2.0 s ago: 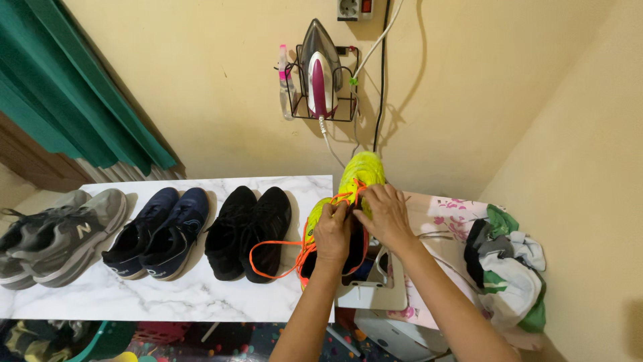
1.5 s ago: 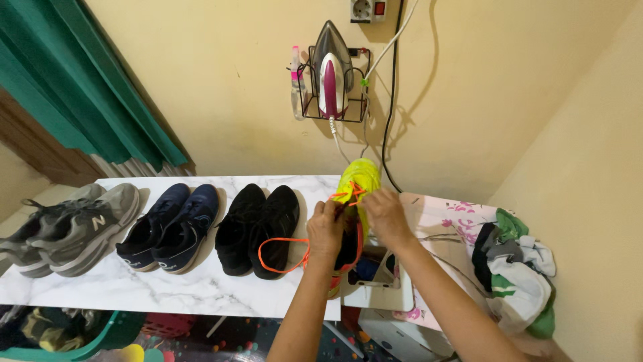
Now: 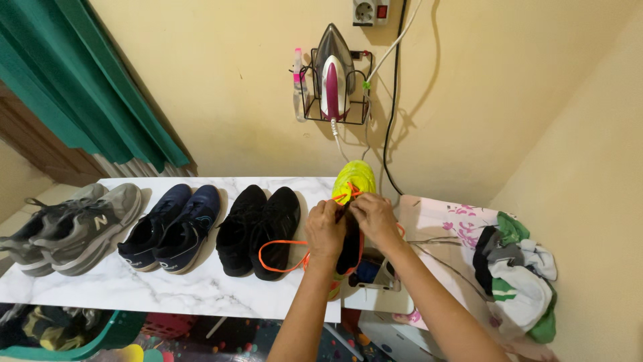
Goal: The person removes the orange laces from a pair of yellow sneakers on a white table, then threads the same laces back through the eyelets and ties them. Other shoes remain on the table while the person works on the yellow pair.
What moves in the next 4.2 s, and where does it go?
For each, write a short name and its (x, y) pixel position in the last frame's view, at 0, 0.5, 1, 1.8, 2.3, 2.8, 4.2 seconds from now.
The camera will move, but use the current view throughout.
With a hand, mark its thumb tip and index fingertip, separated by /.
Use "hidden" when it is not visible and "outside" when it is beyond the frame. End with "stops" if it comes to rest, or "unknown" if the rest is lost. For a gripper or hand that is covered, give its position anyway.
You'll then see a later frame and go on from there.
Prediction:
neon yellow sneaker: (351, 213) (339, 205) (357, 205) (356, 223) (366, 233) (366, 224) (357, 220)
orange shoelace: (347, 197) (365, 185) (367, 201) (360, 205) (357, 205) (370, 222) (359, 209)
left hand: (343, 212)/(339, 209) (326, 202)/(319, 203) (341, 211)/(334, 206) (338, 205)/(331, 203) (346, 213)/(340, 209) (354, 210)/(350, 206) (347, 212)/(342, 209)
right hand: (352, 209)/(354, 206) (398, 187)/(399, 186) (381, 199)/(389, 202) (374, 206)/(376, 207) (363, 204)/(366, 202) (364, 207)/(365, 199) (358, 210)/(358, 197)

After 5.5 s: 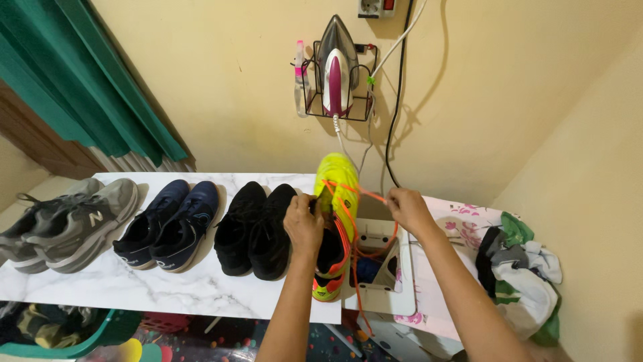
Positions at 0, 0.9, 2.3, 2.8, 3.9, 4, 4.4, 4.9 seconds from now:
neon yellow sneaker: (336, 211) (354, 222) (336, 210) (336, 215) (331, 213) stops
orange shoelace: (372, 196) (364, 210) (367, 229) (368, 203) (360, 225) (362, 216) (358, 222) (361, 221)
left hand: (317, 201)/(311, 200) (341, 212)/(345, 202) (353, 211)/(349, 206) (350, 219)/(350, 210) (341, 217)/(342, 211) stops
right hand: (389, 202)/(389, 202) (355, 192)/(360, 195) (369, 203)/(363, 199) (393, 182)/(389, 172) (357, 208)/(356, 204) (373, 198)/(364, 191) (361, 209)/(357, 201) (368, 206)/(362, 199)

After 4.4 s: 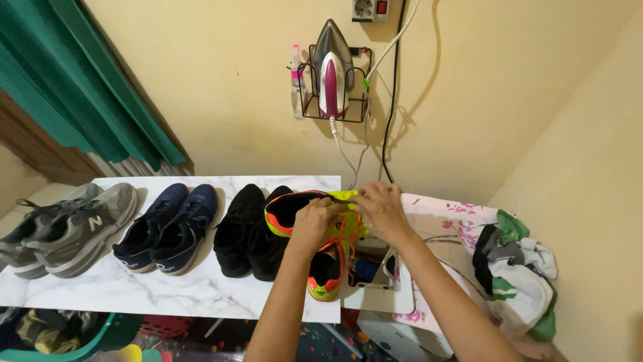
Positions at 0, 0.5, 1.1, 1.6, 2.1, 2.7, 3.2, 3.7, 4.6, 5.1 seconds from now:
neon yellow sneaker: (327, 214) (327, 215) (323, 213) (332, 213) (330, 207) (335, 205) (294, 205) (333, 209) (328, 212) (311, 211)
orange shoelace: (357, 221) (359, 221) (360, 190) (351, 197) (368, 202) (356, 191) (363, 193) (348, 187) (344, 190) (352, 201)
left hand: (340, 218)/(344, 209) (340, 219)/(341, 211) (328, 218)/(326, 213) (349, 208)/(335, 207) (344, 197)/(332, 195) (352, 197)/(342, 200) (310, 190)/(301, 191) (351, 198)/(341, 201) (343, 199)/(333, 202) (321, 196)/(312, 199)
right hand: (359, 209)/(355, 201) (366, 206)/(360, 199) (387, 190)/(386, 188) (357, 203)/(358, 199) (371, 207)/(374, 207) (360, 195)/(365, 195) (399, 201)/(397, 198) (359, 191)/(363, 191) (353, 197)/(357, 196) (369, 209)/(373, 207)

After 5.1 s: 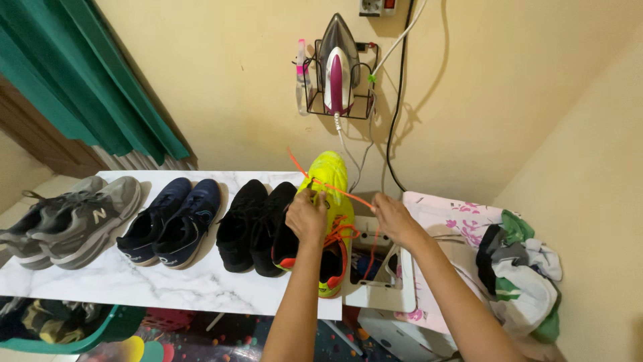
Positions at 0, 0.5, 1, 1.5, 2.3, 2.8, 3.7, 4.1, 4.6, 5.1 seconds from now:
neon yellow sneaker: (313, 208) (330, 209) (326, 203) (345, 209) (373, 230) (370, 247) (372, 257) stops
orange shoelace: (356, 199) (343, 187) (381, 185) (388, 182) (399, 181) (401, 186) (399, 184) (382, 209) (357, 163) (341, 153)
left hand: (324, 193)/(315, 196) (340, 197)/(330, 199) (331, 191)/(320, 194) (361, 200)/(349, 202) (377, 218)/(368, 215) (377, 239)/(370, 236) (365, 195)/(367, 202) (381, 188)/(376, 189) (316, 153)/(323, 160) (311, 115)/(318, 116)
right hand: (372, 207)/(377, 206) (364, 204)/(360, 196) (382, 188)/(385, 188) (393, 173)/(390, 180) (395, 184)/(399, 172) (398, 186)/(396, 187) (440, 157)/(433, 160) (389, 203)/(383, 192) (398, 188)/(394, 188) (365, 196)/(355, 206)

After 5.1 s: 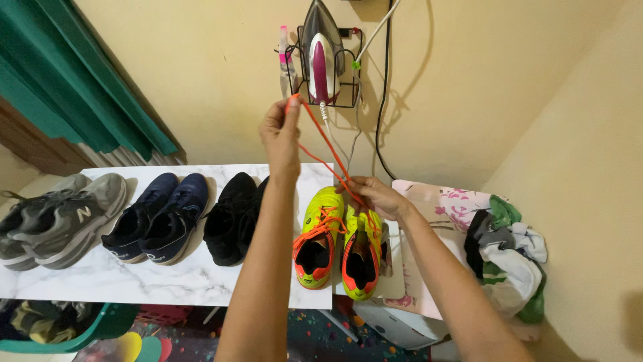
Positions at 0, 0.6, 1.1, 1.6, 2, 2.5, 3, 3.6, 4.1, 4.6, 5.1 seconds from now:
orange shoelace: (323, 141) (363, 146) (387, 152) (390, 157) (391, 178) (404, 205) (405, 217) (386, 230) stops
orange shoelace: (318, 225) (318, 225) (318, 225) (318, 225) (318, 225) (318, 225) (318, 225) (318, 225) (316, 220) (307, 224) (305, 227)
left hand: (293, 104)/(300, 104) (322, 177)/(293, 169) (398, 189)/(401, 189) (379, 174)/(385, 181) (383, 187)/(389, 198) (400, 225)/(399, 227) (410, 241)/(403, 229) (376, 216)/(373, 209) (324, 230)/(325, 237) (329, 234)/(336, 235) (319, 234)/(322, 232)
right hand: (351, 185)/(343, 195) (375, 156)/(369, 162) (388, 149)/(386, 141) (398, 181)/(381, 196) (404, 210)/(399, 206) (410, 221)/(408, 215) (410, 238)/(413, 235) (379, 217)/(376, 212) (324, 233)/(327, 223) (325, 224)/(324, 219) (319, 218)/(321, 222)

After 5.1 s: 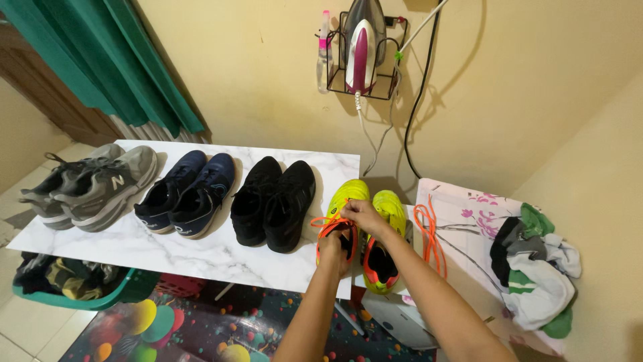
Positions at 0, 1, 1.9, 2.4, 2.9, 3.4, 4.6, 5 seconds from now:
orange shoelace: (335, 219) (336, 218) (346, 215) (341, 196) (332, 203) (329, 203) (335, 208) (337, 211)
left hand: (339, 226)/(343, 225) (337, 223)/(340, 221) (333, 223)/(334, 215) (323, 224)/(325, 212) (315, 188)/(303, 182) (329, 225)/(326, 208) (333, 214)/(335, 213) (334, 221)/(334, 217)
right hand: (341, 211)/(342, 215) (356, 215)/(352, 205) (352, 209)/(349, 210) (361, 168)/(361, 171) (363, 190)/(364, 187) (345, 215)/(343, 212) (341, 229)/(351, 216) (346, 227)/(355, 222)

